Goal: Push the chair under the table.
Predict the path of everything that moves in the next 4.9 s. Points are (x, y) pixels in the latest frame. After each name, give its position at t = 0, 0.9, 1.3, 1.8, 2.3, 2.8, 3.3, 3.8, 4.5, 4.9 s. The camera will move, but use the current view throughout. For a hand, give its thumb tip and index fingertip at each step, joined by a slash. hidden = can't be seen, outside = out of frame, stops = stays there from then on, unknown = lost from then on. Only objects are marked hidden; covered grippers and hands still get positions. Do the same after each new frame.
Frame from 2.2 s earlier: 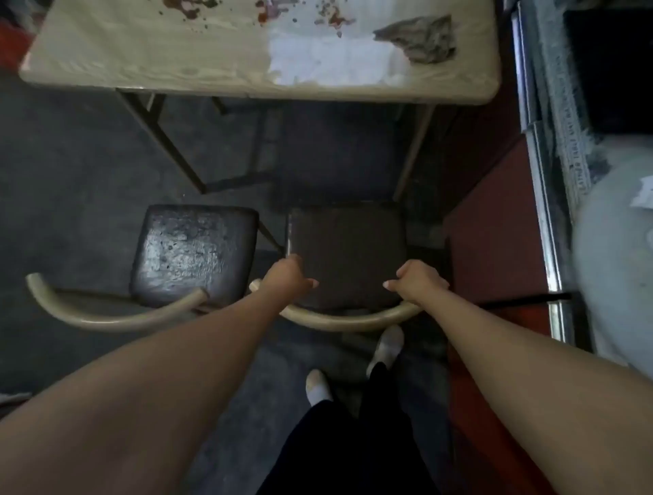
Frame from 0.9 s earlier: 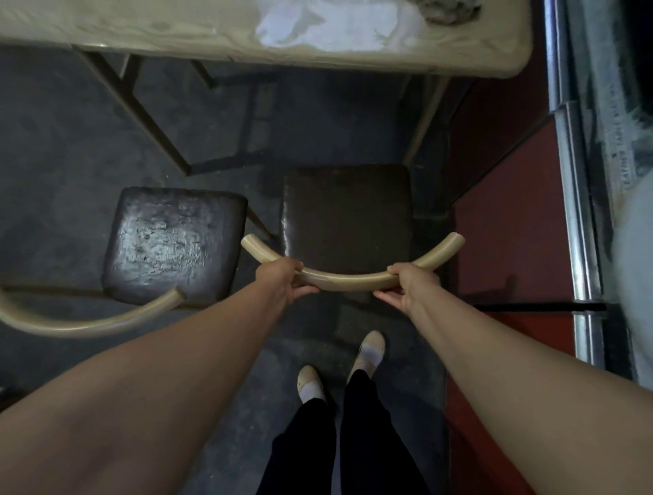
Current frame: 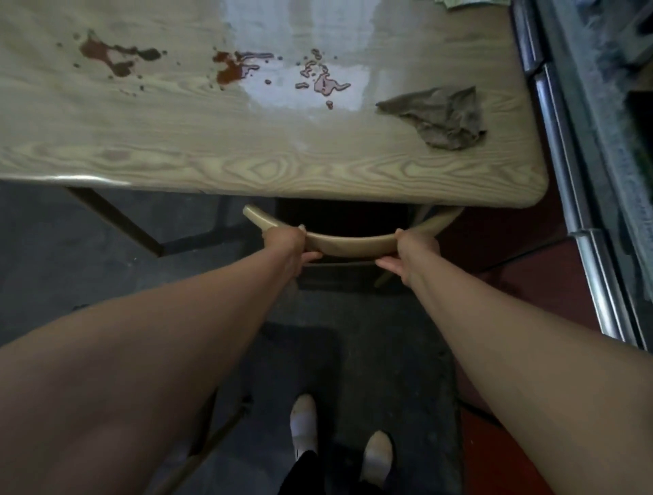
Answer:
wooden chair with dark brown seat: (209, 434) (209, 434) (209, 434) (209, 434) (24, 487) (44, 458) (37, 392) (68, 293) (80, 217) (76, 218)
left hand: (303, 229)/(288, 235) (254, 273)/(262, 282) (154, 404)/(171, 392) outside outside outside outside outside (16, 207)/(28, 217) (22, 208)/(34, 215)
right hand: (392, 233)/(399, 238) (342, 266)/(349, 270) (258, 396)/(264, 388) outside outside outside outside/(21, 479) (25, 343)/(58, 351) (63, 209)/(86, 226) (67, 215)/(86, 223)

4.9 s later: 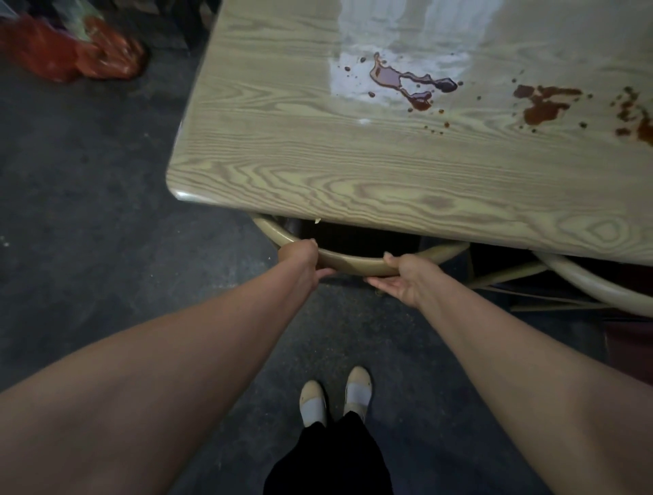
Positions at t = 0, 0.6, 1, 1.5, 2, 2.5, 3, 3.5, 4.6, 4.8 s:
wooden chair with dark brown seat: (354, 253) (362, 257) (305, 248) (305, 248) (305, 248) (305, 248) hidden hidden hidden hidden
left hand: (317, 243)/(309, 245) (315, 246)/(313, 250) (263, 252)/(272, 257) (129, 205)/(137, 212) (37, 87)/(47, 97) outside outside outside outside outside
right hand: (379, 258)/(378, 263) (399, 267)/(401, 274) (347, 259)/(348, 276) (209, 205)/(200, 212) (105, 131)/(95, 127) outside outside outside outside outside

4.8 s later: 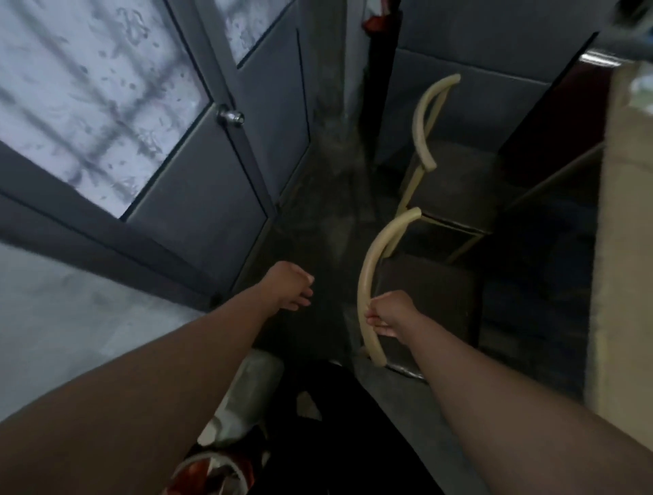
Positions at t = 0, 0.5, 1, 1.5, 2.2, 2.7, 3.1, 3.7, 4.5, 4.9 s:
wooden chair with dark brown seat: (423, 296) (423, 296) (423, 296) (417, 286) (417, 299) (470, 301) (522, 318) (533, 333) (539, 321) (539, 321)
left hand: (312, 276)/(313, 280) (358, 199)/(354, 207) (397, 197)/(394, 204) (393, 216)/(387, 219) (392, 243)/(392, 243) (457, 246)/(453, 241) (521, 260)/(523, 234) (567, 282)/(573, 256) (559, 234)/(554, 239) (515, 160)/(512, 168)
right hand: (370, 306)/(366, 308) (396, 247)/(392, 251) (418, 245)/(416, 242) (387, 267)/(380, 259) (377, 292)/(371, 297) (447, 298)/(436, 305) (511, 318)/(501, 334) (553, 341)/(549, 351) (561, 279)/(543, 282) (530, 202)/(525, 196)

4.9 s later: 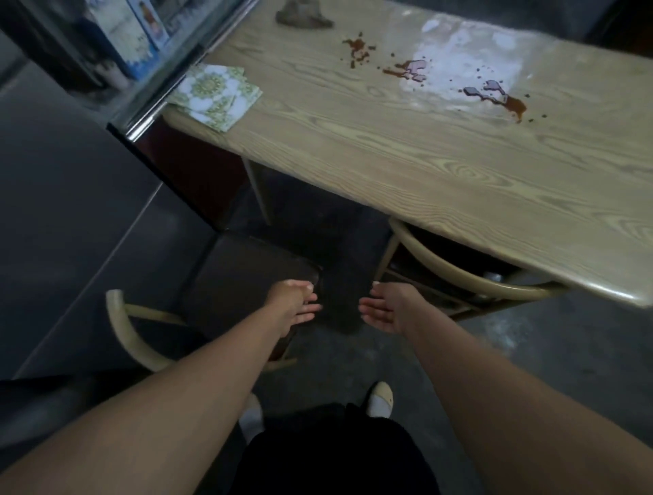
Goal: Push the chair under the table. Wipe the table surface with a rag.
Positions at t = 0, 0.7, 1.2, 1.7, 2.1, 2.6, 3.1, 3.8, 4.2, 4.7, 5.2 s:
wooden chair with dark brown seat: (230, 296) (243, 301) (243, 300) (244, 284) (256, 260) (285, 215) (293, 205) (284, 194) (275, 181) (275, 181) hidden
left hand: (310, 289)/(313, 286) (126, 339)/(132, 340) (146, 337)/(147, 337) (159, 302)/(157, 307) (191, 257)/(183, 260) (246, 203)/(238, 210) (268, 180)/(264, 190) (260, 177)/(253, 184) (242, 164)/(233, 167) (253, 77)/(260, 81) (280, 35)/(281, 38)
right hand: (371, 286)/(368, 295) (171, 361)/(165, 378) (175, 352)/(183, 362) (194, 315)/(208, 329) (222, 268)/(242, 285) (274, 212)/(285, 226) (295, 193)/(298, 203) (297, 191)/(300, 200) (280, 172)/(278, 181) (308, 80)/(307, 85) (318, 40)/(319, 39)

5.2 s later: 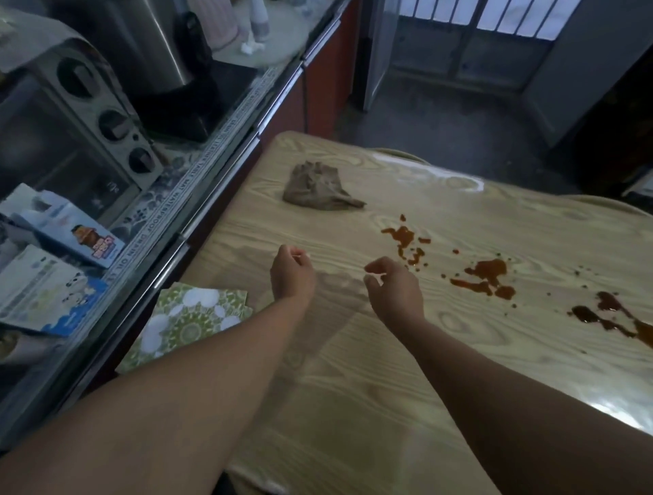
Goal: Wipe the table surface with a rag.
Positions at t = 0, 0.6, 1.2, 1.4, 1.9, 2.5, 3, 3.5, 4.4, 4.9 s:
brown rag: (318, 188) (315, 183) (385, 196) (383, 219) (395, 256) (435, 220) (416, 262) (448, 258) (475, 259) (477, 281)
left hand: (301, 254)/(300, 252) (294, 216)/(294, 210) (321, 219)/(317, 216) (329, 225)/(328, 220) (356, 218)/(356, 219) (374, 225)/(369, 220) (382, 230)/(377, 227) (391, 233)/(387, 233) (434, 238)/(426, 238) (432, 243)/(426, 241)
right hand: (367, 274)/(365, 267) (309, 195)/(301, 180) (376, 208)/(375, 190) (379, 237)/(371, 215) (367, 264)/(373, 246) (412, 222)/(424, 203) (396, 278)/(395, 250) (434, 273)/(430, 246) (454, 270)/(460, 244) (466, 274)/(485, 267)

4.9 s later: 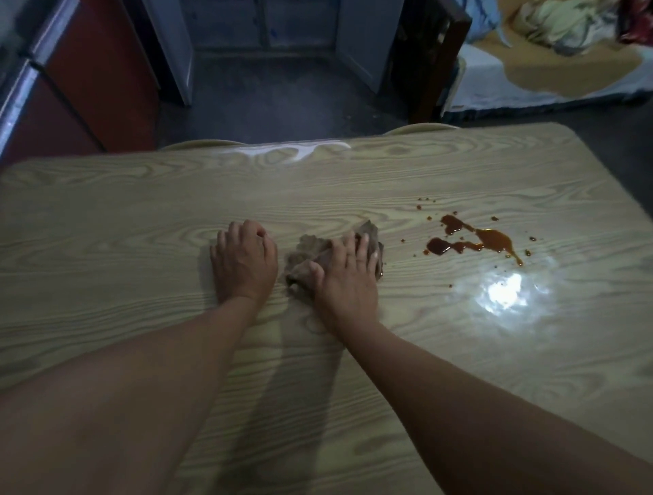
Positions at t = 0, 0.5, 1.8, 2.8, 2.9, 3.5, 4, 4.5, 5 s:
brown rag: (333, 260) (327, 235) (389, 237) (402, 225) (392, 212) (437, 232) (434, 255) (451, 259) (477, 244)
left hand: (264, 240)/(259, 240) (266, 238)/(260, 238) (350, 231)/(343, 230) (353, 231)/(346, 231) (354, 230)/(346, 230) (356, 234)/(348, 233) (358, 235)/(348, 233) stops
right hand: (312, 262)/(334, 241) (311, 249)/(314, 215) (380, 254)/(372, 218) (365, 233)/(362, 201) (359, 216)/(355, 189) (406, 230)/(414, 201) (408, 272)/(400, 237) (440, 289)/(424, 257) (450, 258)/(443, 225)

